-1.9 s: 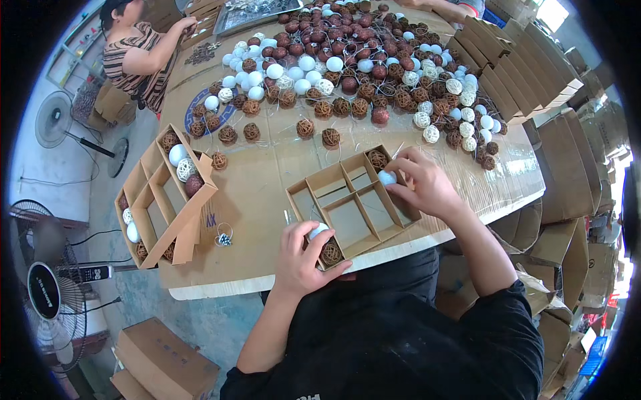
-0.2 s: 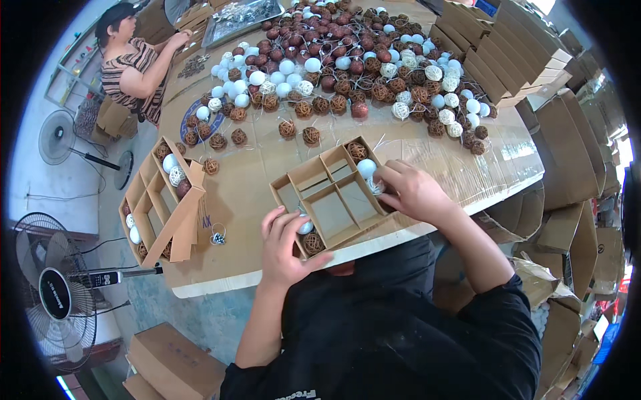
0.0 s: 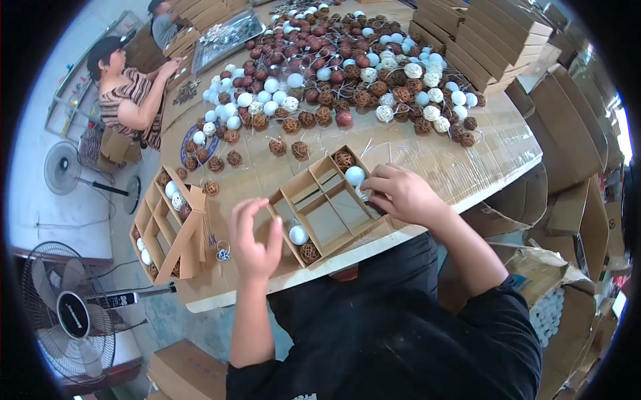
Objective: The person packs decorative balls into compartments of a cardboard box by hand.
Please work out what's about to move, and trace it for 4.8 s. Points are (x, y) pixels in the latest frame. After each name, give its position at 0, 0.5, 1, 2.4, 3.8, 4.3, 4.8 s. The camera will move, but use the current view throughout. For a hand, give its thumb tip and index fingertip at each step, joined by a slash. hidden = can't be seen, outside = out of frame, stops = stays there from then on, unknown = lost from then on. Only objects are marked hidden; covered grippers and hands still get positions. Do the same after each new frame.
cardboard box with dividers: (324, 205) (344, 209) (344, 209) (330, 205) stops
white wicker ball: (385, 113) (383, 112) (282, 190) (290, 219) stops
smooth white ball: hidden hidden hidden hidden hidden (305, 247) (266, 227)
smooth white ball: hidden hidden hidden hidden hidden (329, 252) (395, 185)
left hand: (279, 219)/(264, 203) (383, 121)/(378, 102) (285, 205)/(281, 178) (332, 264)/(281, 210) (329, 257)/(290, 215) (319, 237)/(305, 216) (270, 228)/(256, 207)
right hand: (374, 201)/(366, 188) (399, 149)/(391, 153) (394, 158)/(388, 160) (385, 166)/(381, 166) (445, 103)/(446, 73) (334, 265)/(302, 230) (397, 192)/(402, 172)

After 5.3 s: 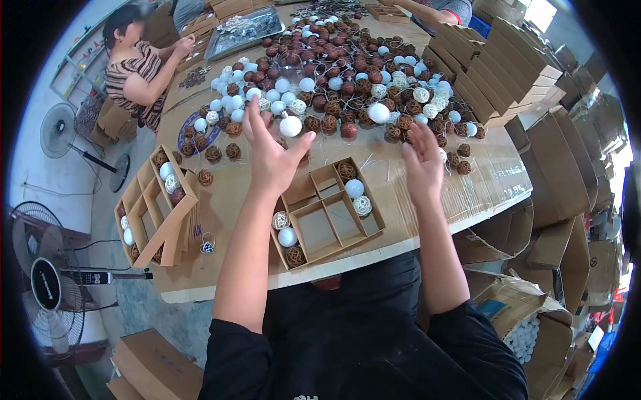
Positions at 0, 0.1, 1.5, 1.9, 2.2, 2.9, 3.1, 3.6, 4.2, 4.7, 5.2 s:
smooth white ball: (290, 126) (309, 139) stops
smooth white ball: (379, 113) (349, 102) stops
dark red ball: hidden hidden hidden (287, 151) (272, 202) (272, 204) (276, 202) stops
dark red ball: (349, 130) (349, 130) (349, 130) (349, 130) (349, 130) (349, 130) (351, 130) (386, 174) (374, 219) (374, 227) (372, 226)
left hand: (311, 132)/(255, 95) (306, 130)/(257, 93) (324, 107)/(319, 98) (286, 155)/(289, 142) (273, 210)/(271, 186) (278, 210)/(269, 196) (280, 207)/(272, 197) stops
right hand: (404, 144)/(414, 125) (392, 157)/(401, 137) (378, 163)/(380, 162) (378, 161)/(379, 159) (375, 165)/(377, 163) (361, 150)/(364, 146) (344, 138)/(353, 126) (385, 186)/(393, 167) (380, 230)/(381, 207) (382, 216)/(383, 204) (370, 229)/(379, 225)

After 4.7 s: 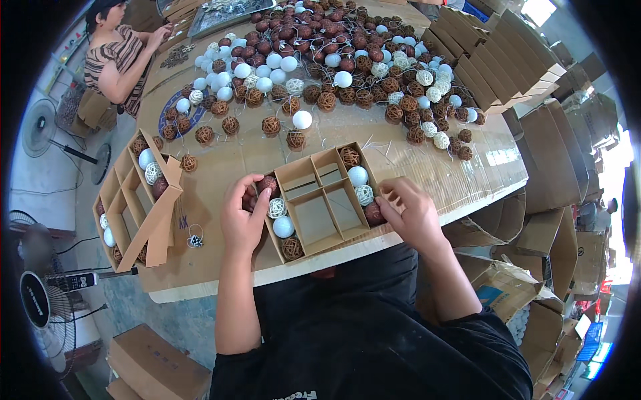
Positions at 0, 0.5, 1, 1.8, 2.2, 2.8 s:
left hand: (268, 191)/(261, 179) (267, 191)/(259, 179) (268, 189)/(261, 176) (267, 191)/(260, 179) (265, 192)/(253, 174) (267, 224)/(262, 213)
right hand: (382, 201)/(384, 188) (371, 215)/(379, 211) (372, 209)/(379, 201) (383, 212)/(388, 210) (533, 218)/(524, 223) (423, 160)/(429, 163)

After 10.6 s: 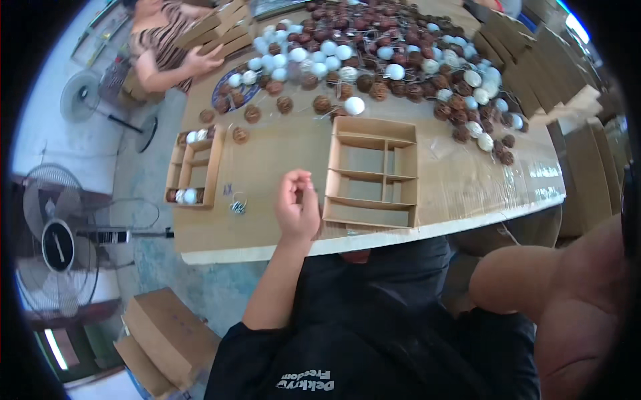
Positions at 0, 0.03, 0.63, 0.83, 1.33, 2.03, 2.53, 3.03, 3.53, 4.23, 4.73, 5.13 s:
cardboard box with dividers: (372, 172) (372, 172) (372, 172) (372, 172) (383, 176) (391, 173) stops
dark red ball: hidden hidden hidden hidden hidden hidden hidden hidden hidden (396, 172) (441, 165) (439, 157)
dark red ball: hidden hidden hidden hidden hidden hidden hidden hidden hidden (354, 182) (332, 153) (349, 190)
left hand: (310, 181)/(309, 174) (310, 181)/(309, 174) (310, 185)/(310, 180) (316, 181)/(316, 176) (340, 188)/(342, 185) (361, 51)/(361, 33) (348, 20)/(341, 8) (349, 40)/(347, 30) (359, 48)/(358, 42) (376, 185)/(375, 166) (340, 162)/(350, 142) (359, 201)/(350, 178)
right hand: (469, 108)/(468, 115) (473, 115)/(472, 120) (552, 180)/(549, 169) (531, 149)/(528, 133) (428, 178)/(437, 157) (432, 179)/(434, 169) (431, 176)/(430, 172) (428, 175)/(428, 169) (429, 175)/(428, 171) (425, 184)/(438, 158) (428, 171)/(439, 148) (438, 167)/(442, 145)

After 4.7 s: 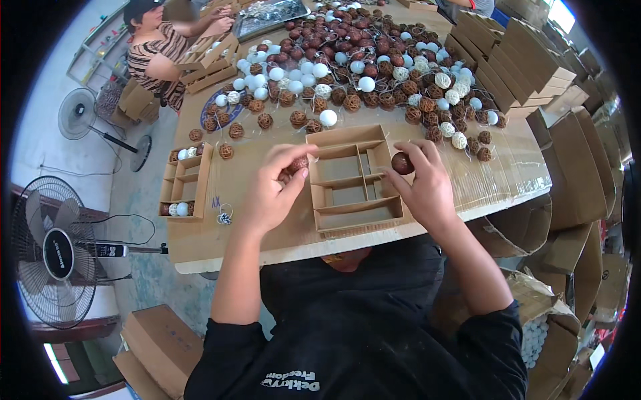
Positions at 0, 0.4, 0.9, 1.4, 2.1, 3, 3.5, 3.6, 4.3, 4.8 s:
cardboard box with dividers: (354, 179) (354, 179) (333, 196) (346, 202) (350, 204) stops
dark red ball: (403, 163) (398, 155) (377, 162) (391, 199) (389, 237) (389, 234) (395, 231) stops
dark red ball: (297, 163) (318, 196) (346, 241) (268, 201) (288, 192) (302, 182) (309, 177) stops
left hand: (306, 170)/(313, 152) (328, 205)/(319, 185) (357, 252)/(350, 227) (282, 208)/(271, 187) (296, 194)/(296, 186) (309, 187)/(312, 176) (286, 137)/(282, 125) (290, 130)/(284, 111) (305, 119)/(289, 105) (278, 87)/(276, 79)
right hand: (392, 170)/(399, 147) (398, 165)/(401, 143) (376, 171)/(380, 152) (396, 216)/(388, 201) (391, 249)/(384, 223) (395, 248)/(383, 221) (432, 191)/(433, 187) (429, 182)/(432, 180) stops

